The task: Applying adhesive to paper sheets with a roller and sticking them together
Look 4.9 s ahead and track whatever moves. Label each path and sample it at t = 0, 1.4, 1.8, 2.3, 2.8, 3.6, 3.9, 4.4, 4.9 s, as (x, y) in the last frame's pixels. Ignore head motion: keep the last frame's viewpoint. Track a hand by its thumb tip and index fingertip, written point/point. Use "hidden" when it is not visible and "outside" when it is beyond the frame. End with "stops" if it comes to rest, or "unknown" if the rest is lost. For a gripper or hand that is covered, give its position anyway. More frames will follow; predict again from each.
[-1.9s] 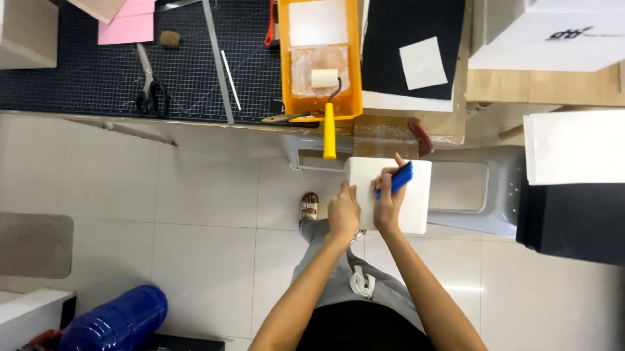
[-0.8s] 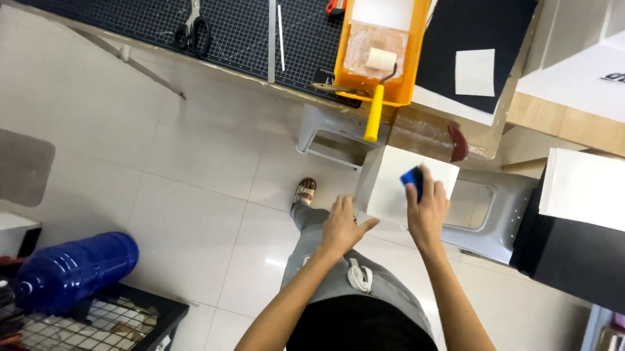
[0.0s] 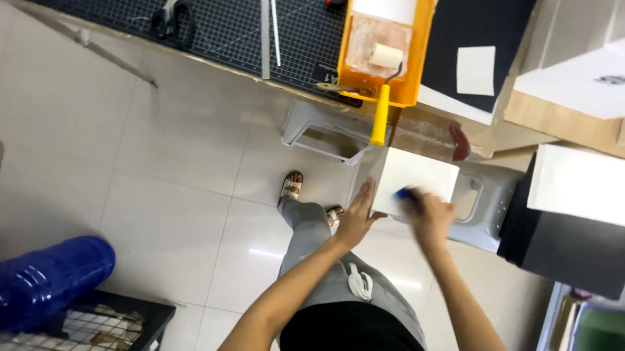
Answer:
blue squeegee: (407, 198) (399, 158) (383, 201) (388, 165) (395, 165) (464, 212) (438, 219) (404, 217) (468, 168)
cardboard box: (410, 185) (411, 190) (410, 187) (409, 194) (424, 184) (417, 186) (421, 190) (416, 191) (414, 191)
left hand: (390, 216)/(375, 181) (403, 181)/(372, 159) (414, 159)/(389, 163) (404, 160)/(387, 170) (405, 136)/(413, 159) (413, 154)/(406, 158) (430, 164)/(395, 144) (397, 172)/(390, 163) (400, 173)/(389, 166)
right hand: (406, 203)/(415, 196) (394, 164)/(400, 150) (393, 194)/(388, 189) (395, 172)/(392, 169) (411, 176)/(421, 168) (432, 202)/(439, 193) (426, 211)/(430, 210) (410, 220)/(422, 213) (460, 174)/(465, 162)

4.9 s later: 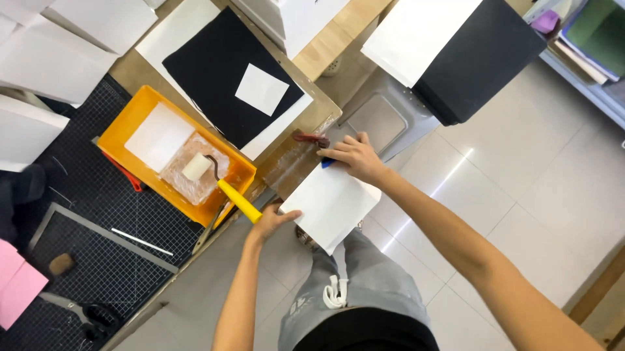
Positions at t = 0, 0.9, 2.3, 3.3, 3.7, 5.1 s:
blue squeegee: (329, 161) (338, 177) (353, 176) (359, 185) (357, 188) (344, 172)
left hand: (305, 215)/(299, 211) (334, 184)/(336, 161) (348, 179)/(349, 158) (357, 194)/(360, 177) (350, 192)/(356, 174) (345, 184)/(346, 166)
right hand: (331, 170)/(323, 160) (341, 219)/(349, 189) (359, 218)/(361, 188) stops

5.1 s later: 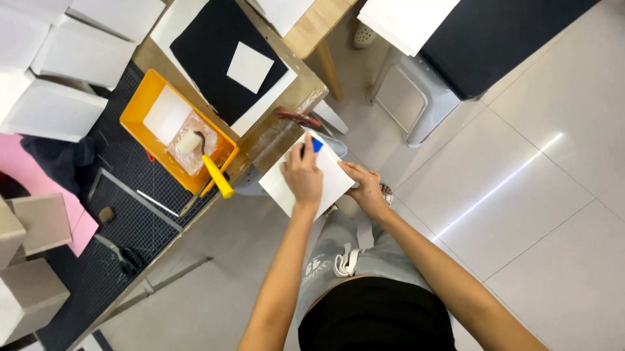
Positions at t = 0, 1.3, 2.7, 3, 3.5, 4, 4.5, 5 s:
blue squeegee: (312, 146) (315, 142) (343, 158) (357, 170) (330, 192) (281, 213) (259, 198) (298, 208)
cardboard box: (307, 177) (305, 184) (306, 180) (302, 184) (293, 188) (302, 182) stops
long white paper sheet: (307, 177) (305, 184) (306, 180) (302, 184) (291, 186) (303, 182) stops
left hand: (314, 159)/(313, 140) (313, 143)/(307, 121) (337, 164)/(337, 143) (352, 177)/(353, 156) (321, 221)/(293, 208) (313, 213)/(277, 206) (314, 213)/(279, 204) (309, 215)/(280, 204)
right hand: (334, 194)/(336, 166) (335, 194)/(336, 163) (340, 194)/(338, 169) (349, 190)/(346, 173) (331, 185)/(325, 166) (287, 215)/(276, 210) (267, 194)/(257, 196) (306, 209)/(297, 194)

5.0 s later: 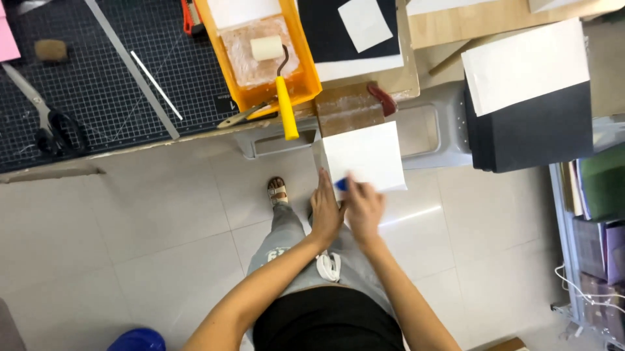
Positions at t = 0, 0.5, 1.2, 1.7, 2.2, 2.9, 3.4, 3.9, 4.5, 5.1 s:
blue squeegee: (344, 184) (412, 176) (413, 172) (386, 178) (407, 165) (392, 176) (397, 156) (343, 188) (320, 147) (403, 195)
left hand: (348, 196)/(324, 170) (348, 197)/(324, 171) (349, 198)/(323, 172) (344, 200)/(327, 172) (389, 200)/(384, 156) (364, 196)/(339, 159) (360, 194)/(317, 163) (357, 195)/(320, 164) (355, 196)/(306, 163) (350, 199)/(317, 162)
right hand: (351, 189)/(354, 172) (403, 178)/(421, 164) (407, 178)/(420, 163) (371, 178)/(385, 163) (401, 159)/(408, 145) (395, 175)/(386, 161) (394, 167)/(400, 147) (353, 192)/(361, 176) (331, 152)/(317, 142) (396, 184)/(395, 171)

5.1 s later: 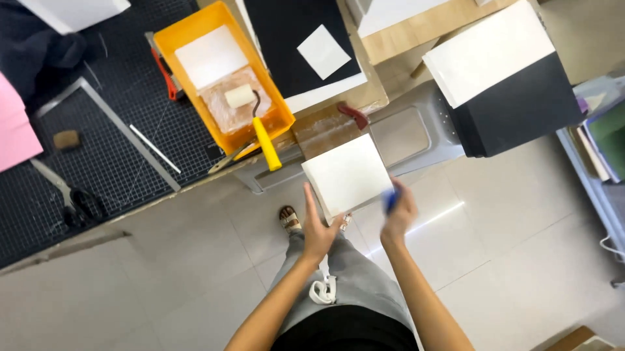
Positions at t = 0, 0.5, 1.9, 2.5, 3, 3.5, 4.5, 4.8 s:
blue squeegee: (392, 200) (376, 219) (322, 137) (324, 121) stops
yellow-handled glue roller: (260, 129) (260, 129) (260, 129) (242, 84) (249, 116) (246, 73) (402, 169) (399, 175)
long white paper sheet: (347, 177) (352, 175) (264, 221) (303, 198) (293, 197) (291, 195) (306, 203) (308, 197)
left hand: (343, 214)/(305, 186) (330, 213)/(328, 188) (350, 216)/(338, 211) (332, 234)/(331, 229) (324, 238)/(324, 230) (330, 238)/(330, 234) (307, 212)/(304, 201) (304, 217)/(305, 201)
right hand: (385, 190)/(381, 178) (385, 199)/(374, 200) (323, 133)/(315, 123) (246, 106)/(243, 86) (251, 123)/(243, 109) (251, 86)/(245, 76) (425, 173)/(403, 172) (418, 180)/(396, 180)

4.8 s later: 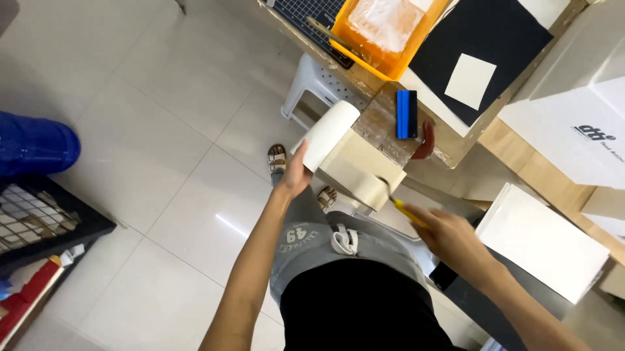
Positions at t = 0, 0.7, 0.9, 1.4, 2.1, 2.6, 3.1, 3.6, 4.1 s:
yellow-handled glue roller: (398, 205) (388, 175) (394, 173) (387, 156) (437, 208) (382, 185) (421, 225) (430, 212) (438, 195)
left hand: (306, 139)/(319, 136) (304, 138)/(311, 136) (308, 144)/(309, 142) (314, 149)/(313, 145) (322, 148)/(314, 144) (319, 147)/(316, 139) (302, 144)/(317, 137) (304, 139)/(313, 137) (310, 148)/(312, 144)
right hand: (406, 222)/(395, 203) (401, 194)/(391, 176) (411, 191)/(399, 173) (402, 175)/(389, 155) (450, 226)/(438, 209) (396, 209)/(386, 191) (429, 240)/(420, 220) (441, 221)/(427, 203) (448, 209)/(436, 191)

